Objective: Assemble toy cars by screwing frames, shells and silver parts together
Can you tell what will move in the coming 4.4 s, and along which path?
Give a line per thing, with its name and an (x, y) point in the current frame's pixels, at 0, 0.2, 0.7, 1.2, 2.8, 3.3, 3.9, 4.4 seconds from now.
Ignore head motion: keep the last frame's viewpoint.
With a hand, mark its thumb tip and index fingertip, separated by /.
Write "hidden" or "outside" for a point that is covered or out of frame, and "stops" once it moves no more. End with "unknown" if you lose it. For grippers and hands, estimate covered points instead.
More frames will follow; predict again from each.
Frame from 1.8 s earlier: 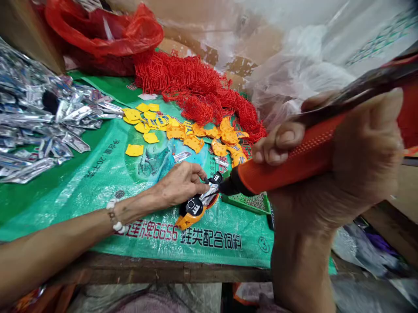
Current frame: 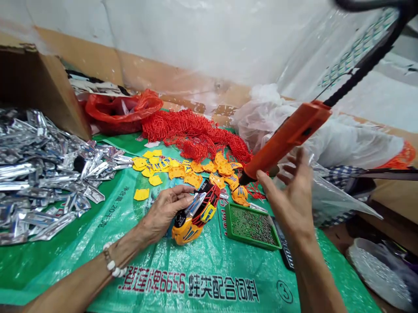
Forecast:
orange electric screwdriver: (286, 139) (305, 156) stops
orange and red toy car body: (199, 214) (200, 205) (201, 209) (232, 211) (224, 227) (180, 181) (174, 179) (175, 179)
black toy car chassis: (188, 207) (193, 205) (194, 208) (190, 210) hidden (201, 209) (182, 232) (188, 221)
left hand: (199, 198)/(198, 193) (200, 196)/(196, 189) (196, 201)/(194, 191) (190, 202)/(191, 194) (209, 237)/(219, 194) (168, 177)/(178, 175) (164, 173)/(175, 171) (164, 172)/(175, 168)
right hand: (259, 171)/(287, 150) (208, 203)/(219, 179) (210, 204)/(209, 187) (238, 196)/(215, 191) unknown

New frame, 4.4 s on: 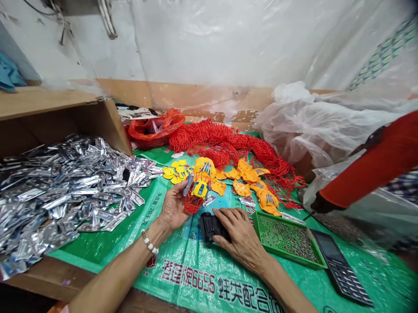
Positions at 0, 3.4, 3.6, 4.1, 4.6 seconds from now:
black toy car chassis: (214, 227) (213, 231) (208, 236) (203, 238) (205, 233)
red lattice car frame: hidden (209, 215) (209, 222) (209, 221) (227, 225)
left hand: (190, 180)/(199, 177) (209, 235)/(208, 227) (209, 228)/(209, 231) (200, 247)/(203, 210) (203, 246)/(197, 195)
right hand: (211, 236)/(211, 211) (230, 212)/(227, 216) (227, 236)/(221, 221) (217, 228)/(220, 210) (233, 237)/(232, 215)

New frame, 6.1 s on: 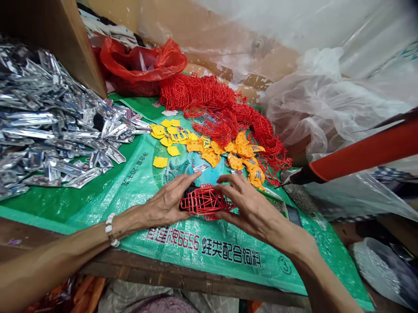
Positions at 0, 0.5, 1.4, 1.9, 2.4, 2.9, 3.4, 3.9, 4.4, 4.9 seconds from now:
black toy car chassis: (199, 203) (205, 203) (205, 208) (205, 209) (206, 210) (205, 210) (199, 205) stops
left hand: (196, 214)/(204, 174) (207, 217)/(211, 167) (204, 225)/(215, 170) (205, 228)/(212, 169) (206, 220)/(215, 171) (205, 220)/(206, 165) (202, 227)/(203, 165) stops
right hand: (217, 212)/(213, 195) (207, 210)/(205, 197) (209, 212)/(210, 200) (208, 212)/(210, 200) (210, 212)/(214, 201) (223, 172)/(223, 160) (205, 214)/(200, 199) (212, 214)/(204, 201) (214, 216)/(203, 198) (213, 213)/(207, 206)

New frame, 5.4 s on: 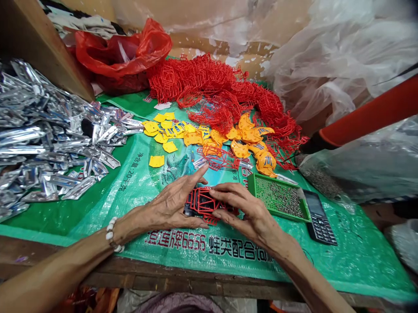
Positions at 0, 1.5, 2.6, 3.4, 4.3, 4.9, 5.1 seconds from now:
black toy car chassis: (204, 207) (218, 212) (214, 210) (221, 210) (215, 216) stops
red lattice car frame: (206, 203) (219, 206) (215, 205) (222, 204) (212, 207) (215, 208) (215, 209)
yellow car roof panel: (157, 161) (157, 161) (157, 161) (156, 162) (225, 209) (232, 209) (231, 206)
left hand: (206, 228)/(207, 169) (213, 217)/(220, 193) (203, 216)/(217, 191) (222, 220)/(216, 196) (223, 226)/(212, 186) stops
right hand: (216, 214)/(209, 193) (224, 222)/(225, 195) (222, 218)/(221, 192) (169, 166)/(166, 164) (236, 206)/(240, 219) (239, 207)/(245, 219) (236, 210)/(231, 210)

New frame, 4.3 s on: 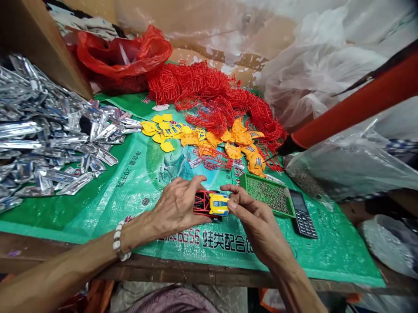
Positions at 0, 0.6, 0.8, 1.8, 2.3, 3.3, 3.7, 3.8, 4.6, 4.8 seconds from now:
orange electric screwdriver: (356, 104) (356, 104) (356, 104) (356, 104) (356, 104) (356, 104) (356, 104) (356, 104) outside outside
black toy car chassis: (209, 211) (211, 212) (210, 212) (208, 210) (206, 211) (212, 210) (212, 210) (212, 209) (222, 213) (226, 213)
red lattice car frame: (206, 203) (210, 203) (210, 204) (203, 203) (202, 204) (215, 206) (216, 206) (219, 204) (228, 207) (232, 208)
left hand: (217, 220)/(207, 183) (218, 221)/(210, 182) (218, 220)/(210, 184) (217, 220)/(211, 181) (217, 219)/(211, 182) (217, 218)/(218, 182) (208, 215)/(219, 202) (208, 214)/(219, 202) (219, 217)/(230, 203) (222, 210)/(231, 204)
right hand: (228, 200)/(232, 213) (232, 201)/(237, 212) (229, 204)/(224, 205) (217, 213)/(212, 193) (214, 212)/(210, 199) (211, 211)/(213, 188) (207, 213)/(236, 171) (221, 213)/(235, 182) (385, 101)/(403, 91) (356, 131)/(359, 125)

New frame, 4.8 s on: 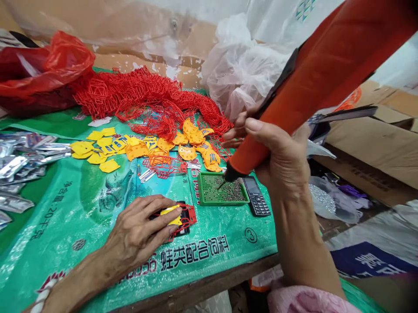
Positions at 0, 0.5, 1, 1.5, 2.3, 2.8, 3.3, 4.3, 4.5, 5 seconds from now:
orange electric screwdriver: (313, 78) (285, 109) (274, 110) (272, 110) (235, 130) (223, 134) (256, 118) (267, 118) stops
left hand: (171, 223)/(182, 213) (172, 225)/(178, 195) (172, 225)/(176, 195) (172, 225)/(176, 194) (175, 226)/(176, 194) (175, 225)/(177, 196) (174, 226)/(176, 200) (174, 226)/(177, 202) stops
right hand: (242, 121)/(248, 114) (224, 137)/(230, 131) (216, 140)/(226, 131) (219, 138)/(228, 133) (204, 124)/(216, 119) (193, 140)/(210, 133) (207, 136)/(212, 119) (221, 142)/(228, 136) stops

